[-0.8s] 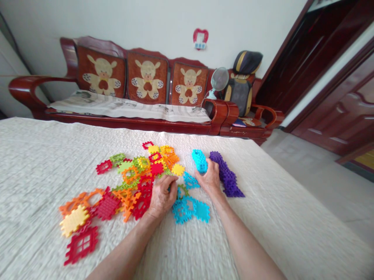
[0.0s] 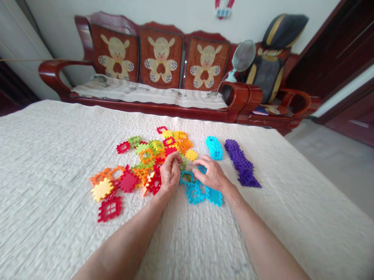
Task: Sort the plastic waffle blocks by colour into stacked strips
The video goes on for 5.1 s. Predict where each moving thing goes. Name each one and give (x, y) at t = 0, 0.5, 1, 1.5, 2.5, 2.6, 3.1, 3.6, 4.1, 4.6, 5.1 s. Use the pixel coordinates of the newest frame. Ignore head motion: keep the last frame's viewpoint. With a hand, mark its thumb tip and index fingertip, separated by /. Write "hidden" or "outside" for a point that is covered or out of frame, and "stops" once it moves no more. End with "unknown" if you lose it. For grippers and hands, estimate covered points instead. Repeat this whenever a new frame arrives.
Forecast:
light blue waffle frame block: (187, 179) (186, 179) (204, 162) (216, 152) (217, 154) (216, 153) (216, 153) (216, 153) hidden hidden hidden
solid light blue square block: (214, 196) (214, 196) (214, 196) (214, 196) (214, 196) (214, 196) (214, 196) (221, 184) (219, 165) (219, 158) (217, 154)
left hand: (176, 158)/(180, 155) (176, 159)/(180, 155) (178, 159)/(181, 155) (180, 161)/(182, 155) (181, 162)/(183, 156) (181, 162)/(183, 156) (186, 166)/(192, 161) (187, 167)/(193, 163) stops
right hand: (195, 169)/(193, 166) (190, 173)/(190, 172) (209, 157)/(207, 154) (220, 157)/(220, 156) (221, 155)/(225, 153) (220, 156)/(221, 155) (210, 171)/(207, 166) (224, 185)/(217, 179) (214, 167)/(216, 159) (216, 161)/(224, 149) (213, 156)/(222, 146)

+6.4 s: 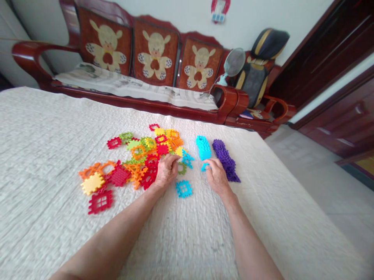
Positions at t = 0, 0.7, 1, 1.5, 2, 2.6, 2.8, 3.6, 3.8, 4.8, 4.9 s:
light blue block with rounded opening: (206, 166) (208, 155) (206, 155) (206, 155) (206, 155) (206, 155) hidden hidden hidden hidden hidden
light blue window block: (183, 189) (183, 189) (183, 189) (183, 189) (182, 184) (206, 168) (206, 166) (207, 157) stops
right hand: (208, 168)/(203, 162) (204, 159)/(212, 149) (202, 157)/(209, 148) (198, 171)/(195, 164) (188, 190)/(182, 181) (207, 170)/(205, 163) (199, 169)/(207, 160) (202, 158)/(212, 148) (202, 160)/(211, 148) (196, 162)/(191, 151) (196, 161)/(193, 150)

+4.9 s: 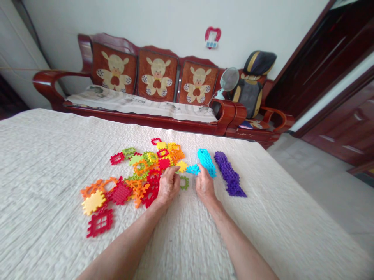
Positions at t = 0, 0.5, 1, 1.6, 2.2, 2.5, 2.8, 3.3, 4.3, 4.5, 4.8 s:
light blue triangle block: (193, 170) (189, 173) (190, 173) (212, 170) (210, 176) stops
left hand: (177, 175)/(181, 169) (182, 176)/(184, 172) (184, 178)/(185, 177) (183, 178)/(185, 172) (183, 178)/(186, 174) (182, 178)/(186, 174) (184, 181)/(189, 179) (186, 186)/(186, 184) (193, 164)/(189, 155) (192, 165)/(188, 157) (183, 169)/(179, 162)
right hand: (199, 174)/(195, 163) (196, 175)/(191, 167) (194, 177)/(191, 167) (213, 171)/(208, 167) (217, 176)/(211, 169) (214, 172)/(211, 167) (199, 190)/(193, 183) (195, 200)/(190, 189) (200, 200)/(195, 191) stops

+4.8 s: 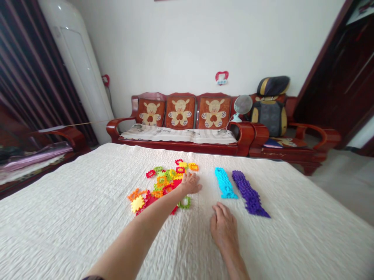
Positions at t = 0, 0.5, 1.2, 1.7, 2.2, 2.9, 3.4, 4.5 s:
orange waffle frame block: (193, 166) (196, 167) (186, 172) (186, 172) (186, 172) (186, 172) hidden hidden
left hand: (202, 185)/(198, 180) (200, 169)/(197, 164) (189, 165)/(186, 163) (183, 161)/(183, 160) (176, 168)/(176, 169) (181, 167)/(181, 162) (187, 178)/(184, 176) (195, 196)/(194, 191)

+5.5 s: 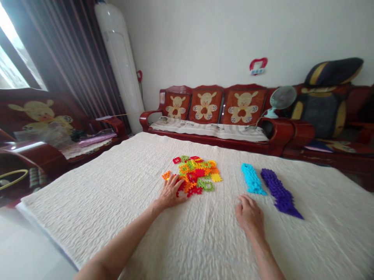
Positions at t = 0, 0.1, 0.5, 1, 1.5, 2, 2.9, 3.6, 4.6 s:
left hand: (186, 198)/(184, 180) (186, 193)/(184, 178) (186, 176)/(185, 168) (190, 156)/(191, 161) (218, 188)/(221, 183) (221, 186)/(219, 183) (220, 182)/(217, 179) (219, 182)/(222, 182) (188, 155)/(189, 153)

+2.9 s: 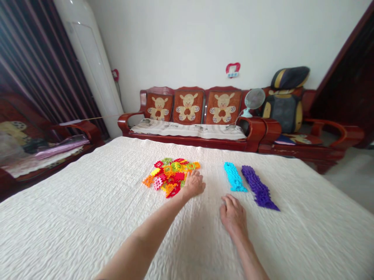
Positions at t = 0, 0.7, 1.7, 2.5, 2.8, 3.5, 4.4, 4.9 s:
green waffle frame block: (168, 161) (168, 161) (171, 155) (215, 174) stops
solid green square block: hidden hidden hidden hidden hidden (164, 168) (208, 173) (208, 173)
left hand: (204, 184)/(201, 181) (203, 184)/(206, 184) (171, 158)/(172, 156) (188, 161)/(188, 158) unknown

